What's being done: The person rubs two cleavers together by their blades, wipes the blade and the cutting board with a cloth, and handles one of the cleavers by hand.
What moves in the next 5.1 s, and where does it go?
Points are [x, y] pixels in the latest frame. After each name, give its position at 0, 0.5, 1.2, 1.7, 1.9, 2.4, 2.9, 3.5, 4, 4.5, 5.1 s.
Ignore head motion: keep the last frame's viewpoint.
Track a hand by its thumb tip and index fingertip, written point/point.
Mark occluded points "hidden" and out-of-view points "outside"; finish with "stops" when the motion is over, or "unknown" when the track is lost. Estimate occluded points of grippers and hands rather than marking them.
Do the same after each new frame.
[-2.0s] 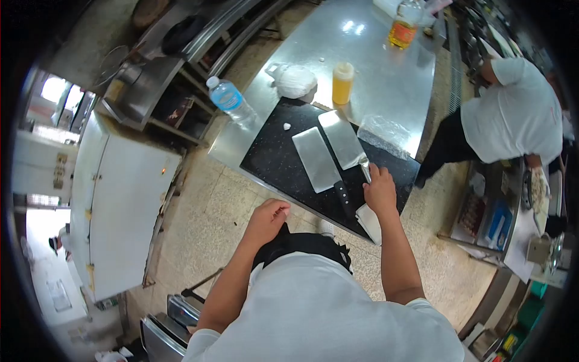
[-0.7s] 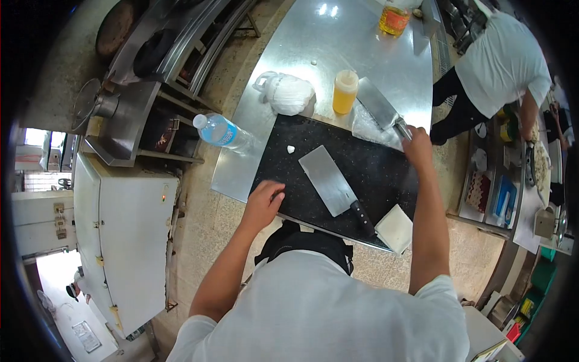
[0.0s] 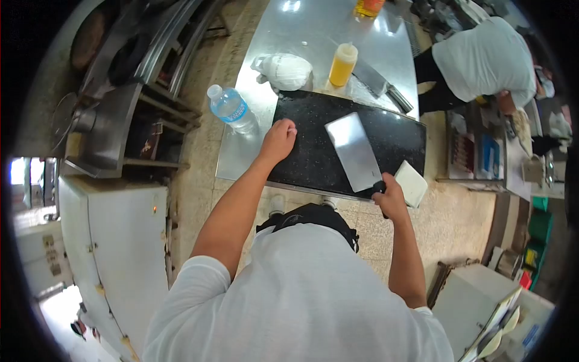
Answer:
black-handled cleaver: [355, 154] [372, 180] [384, 189] [360, 175] [362, 173] [360, 176] [361, 176] [369, 175] [363, 179] [365, 182] [317, 155]
water bottle with blue label: [233, 110] [233, 110] [233, 110] [233, 110] [235, 100] [231, 111] [139, 124] [102, 159] [97, 156] stops
small white scrap: [294, 132] [261, 156] [220, 189] [256, 160] [256, 160] [256, 160] [256, 160] [256, 160] [256, 160] [248, 183] [242, 207]
left hand: [294, 131]/[294, 127] [284, 184]/[284, 182] [222, 191]/[221, 188] [220, 139]/[208, 119] [220, 101]/[206, 73] [209, 96]/[197, 67] [121, 118]/[106, 97] [89, 153]/[76, 150] [105, 147]/[98, 145] [261, 167]/[266, 155] [246, 207]/[242, 206]
right hand: [373, 195]/[376, 183] [363, 205]/[372, 204] [374, 210]/[384, 208] [349, 200]/[360, 199] [349, 199]/[359, 195] [348, 198]/[357, 199] [349, 198]/[357, 200] [356, 200]/[370, 196] [346, 200]/[362, 201] [352, 206]/[366, 202] [325, 188]/[336, 181]

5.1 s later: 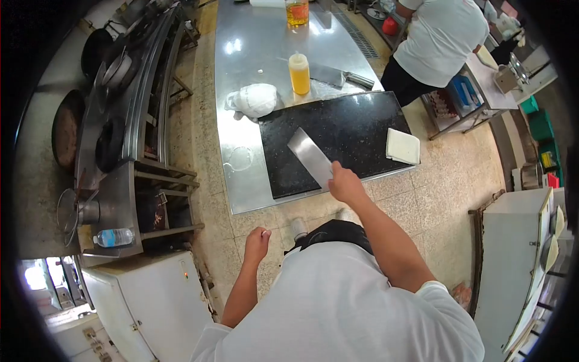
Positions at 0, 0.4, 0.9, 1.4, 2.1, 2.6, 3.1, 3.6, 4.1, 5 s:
steel-handled cleaver: [330, 76] [330, 76] [330, 76] [330, 76] [330, 76] [330, 76] [330, 76] [330, 76] [328, 74] [354, 28]
black-handled cleaver: [312, 159] [335, 147] [375, 137] [364, 155] [296, 168] [311, 156] [289, 172] [275, 142] [284, 152] [229, 249]
left hand: [270, 232]/[266, 232] [268, 233]/[264, 231] [263, 221]/[262, 218] [277, 240]/[275, 243] [290, 206]/[288, 196] [317, 192]/[312, 183] [290, 204]/[286, 195] [268, 219]/[271, 223] [318, 195]/[313, 190] [284, 252]/[278, 245]
right hand: [331, 182]/[338, 172] [357, 171]/[358, 158] [378, 160]/[388, 151] [364, 180]/[376, 170] [307, 194]/[318, 189] [330, 189]/[343, 183] [311, 198]/[318, 192] [279, 185]/[276, 174] [348, 83]/[349, 78] [368, 59]/[364, 62]

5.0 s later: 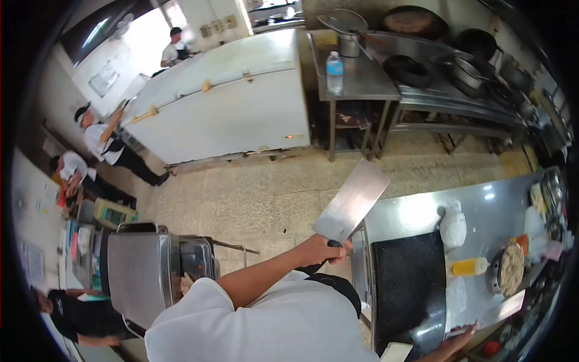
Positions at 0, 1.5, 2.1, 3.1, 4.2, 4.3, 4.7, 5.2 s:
steel-handled cleaver: [500, 311] [359, 217] [354, 220] [348, 222] [365, 222] [350, 224] [361, 222] [362, 222]
black-handled cleaver: [351, 203] [321, 228] [320, 230] [317, 227] [324, 232] stops
left hand: [345, 253]/[347, 248] [297, 247]/[303, 250] [298, 249]/[304, 251] stops
right hand: [475, 325]/[472, 322] [357, 235]/[366, 237] [353, 238]/[363, 236] [352, 239]/[361, 238] [359, 236]/[367, 239] [353, 241]/[363, 242] stops

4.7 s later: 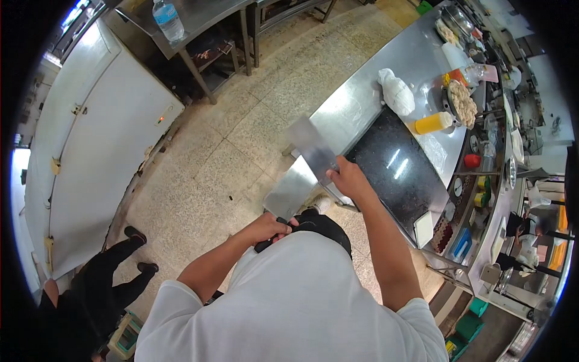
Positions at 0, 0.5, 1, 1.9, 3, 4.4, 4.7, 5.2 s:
steel-handled cleaver: [315, 151] [315, 150] [313, 156] [304, 162] [344, 149] [344, 145] [328, 144] [313, 159]
black-handled cleaver: [291, 191] [291, 190] [289, 192] [289, 200] [300, 163] [300, 160] [297, 165] [296, 169]
left hand: [288, 231]/[293, 225] [290, 230]/[294, 224] [290, 230]/[295, 224] [289, 233]/[295, 225] [264, 168]/[266, 162] [263, 165]/[264, 160] [268, 169]/[270, 163] [276, 171]/[277, 165]
right hand: [328, 174]/[336, 169] [328, 175]/[334, 168] [322, 177]/[325, 170] [312, 181]/[315, 175] [338, 176]/[349, 170] [337, 170]/[349, 166] [325, 174]/[336, 169] [316, 189]/[327, 182]

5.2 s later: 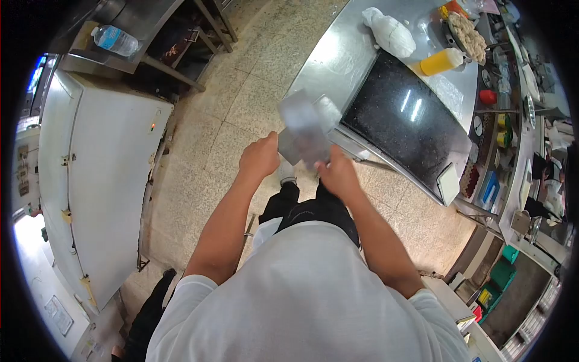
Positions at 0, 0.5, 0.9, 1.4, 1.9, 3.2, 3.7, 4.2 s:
steel-handled cleaver: [306, 130] [336, 94] [326, 97] [377, 120] [473, 105] [450, 76] stops
black-handled cleaver: [291, 145] [300, 137] [297, 139] [298, 153] [320, 130] [438, 102] [393, 110] [405, 105]
left hand: [270, 152]/[270, 146] [265, 156]/[264, 149] [263, 152]/[263, 146] [264, 176]/[261, 168] [303, 166]/[304, 157] [432, 134]/[420, 139] [388, 114]/[372, 120] [371, 110]/[358, 121]
right hand: [318, 163]/[329, 152] [340, 128]/[352, 122] [340, 133]/[351, 125] [384, 156]/[393, 150] [469, 127]/[474, 121] [422, 158]/[423, 141] [390, 169]/[392, 151] [405, 142]/[402, 141]

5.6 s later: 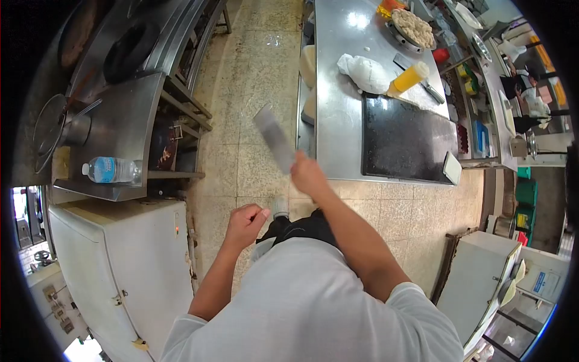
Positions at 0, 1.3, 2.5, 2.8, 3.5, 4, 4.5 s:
black-handled cleaver: [276, 141] [327, 156] [455, 197] [460, 218] [431, 269] [431, 301] [451, 265]
beige cloth: hidden hidden [446, 326] [446, 326] [422, 337] [453, 326] [491, 304]
left hand: [266, 213]/[259, 221] [266, 213]/[264, 215] [437, 230]/[430, 233] [436, 247]/[434, 240] [409, 277]/[405, 275] [405, 297]/[405, 295] [432, 264]/[428, 267]
right hand: [294, 165]/[298, 159] [333, 184]/[337, 177] [445, 217]/[439, 212] [446, 252]/[446, 248] [410, 337]/[411, 334] [436, 283]/[439, 283] [468, 302]/[471, 298]

